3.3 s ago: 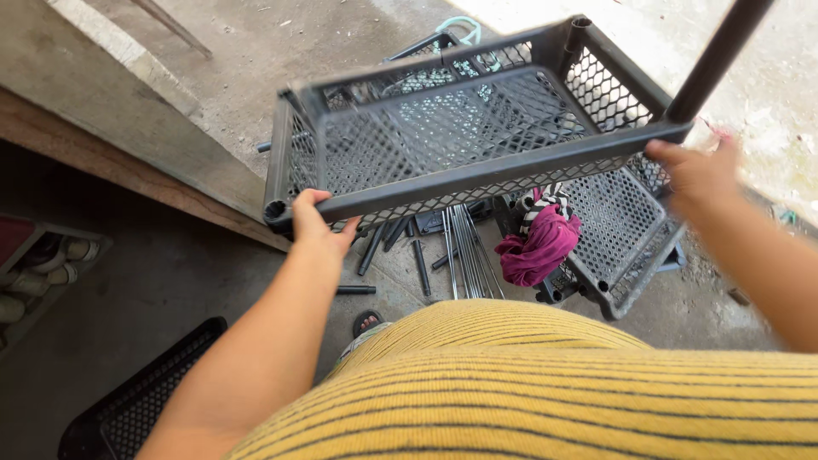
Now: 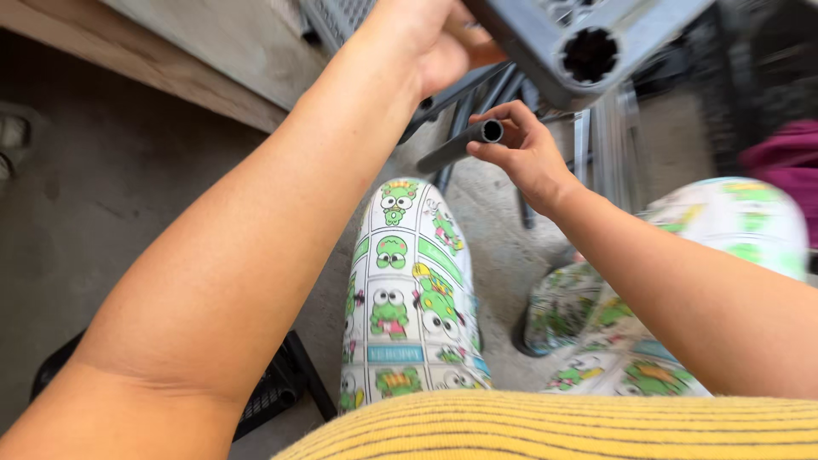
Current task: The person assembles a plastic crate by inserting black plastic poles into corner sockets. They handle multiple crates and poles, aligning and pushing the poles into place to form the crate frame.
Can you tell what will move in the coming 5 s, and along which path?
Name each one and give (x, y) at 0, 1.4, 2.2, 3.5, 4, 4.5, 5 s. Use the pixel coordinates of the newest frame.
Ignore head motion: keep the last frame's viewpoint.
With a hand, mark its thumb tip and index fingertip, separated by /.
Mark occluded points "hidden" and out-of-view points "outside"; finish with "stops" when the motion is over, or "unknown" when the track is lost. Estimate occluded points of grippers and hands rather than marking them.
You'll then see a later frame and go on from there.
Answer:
black plastic mesh crate: (588, 38) outside outside outside outside outside outside
long black plastic pole: (458, 146) outside outside hidden outside hidden outside
right hand: (474, 154)/(484, 133) (803, 73)/outside (772, 56)/(745, 32) outside outside outside outside

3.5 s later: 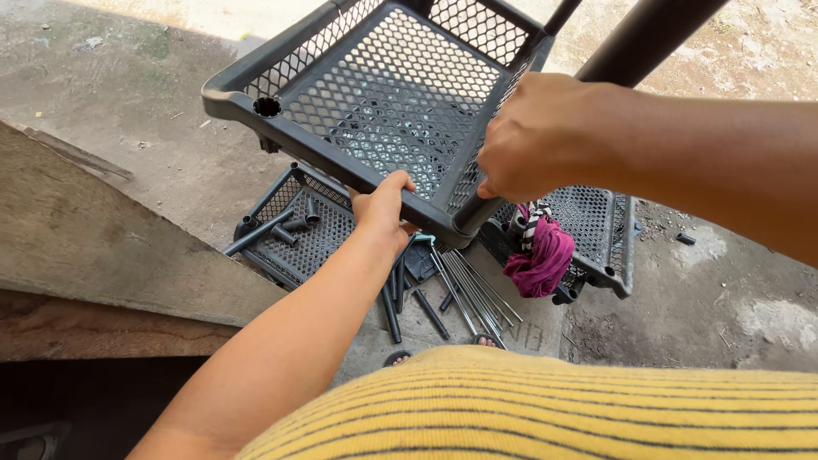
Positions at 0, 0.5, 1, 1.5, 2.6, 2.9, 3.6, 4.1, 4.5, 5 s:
black plastic mesh crate: (390, 109) (383, 106) (391, 105) (390, 110) (396, 108) (380, 108) (395, 122) (404, 140) (393, 123) (386, 132)
long black plastic pole: (601, 79) (544, 100) (594, 88) (556, 99) (637, 107) (611, 92) (559, 104) (538, 121) (531, 118) (541, 120)
left hand: (411, 185)/(371, 170) (412, 179)/(372, 171) (410, 180)/(364, 169) (420, 180)/(378, 176) (434, 178)/(372, 175) (430, 179)/(364, 184) (426, 184)/(381, 190) (424, 198)/(399, 197) (419, 199)/(389, 198) (427, 194)/(384, 203)
right hand: (486, 196)/(533, 178) (538, 164)/(529, 119) (515, 189)/(558, 158) (518, 206)/(499, 174) (543, 221)/(521, 207) (505, 220)/(491, 201) (474, 232)/(461, 198) (473, 193)/(470, 180) (462, 182)/(473, 184) (464, 208)/(473, 218)

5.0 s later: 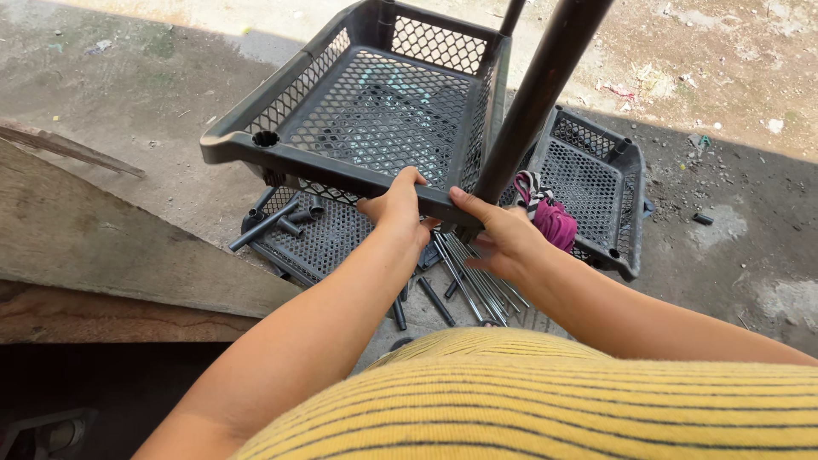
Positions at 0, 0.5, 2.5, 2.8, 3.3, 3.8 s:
black plastic mesh crate: (377, 115) (376, 115) (473, 170) (476, 187) (445, 206) (430, 233)
left hand: (420, 178)/(380, 188) (435, 172)/(386, 195) (377, 144)/(378, 153) (393, 176)/(388, 177) (345, 217)/(363, 221) (400, 288)/(402, 281)
right hand: (458, 190)/(469, 201) (470, 175)/(484, 182) (524, 142)/(522, 136) (521, 162)/(515, 153) (498, 162)/(497, 153) (473, 194)/(474, 190)

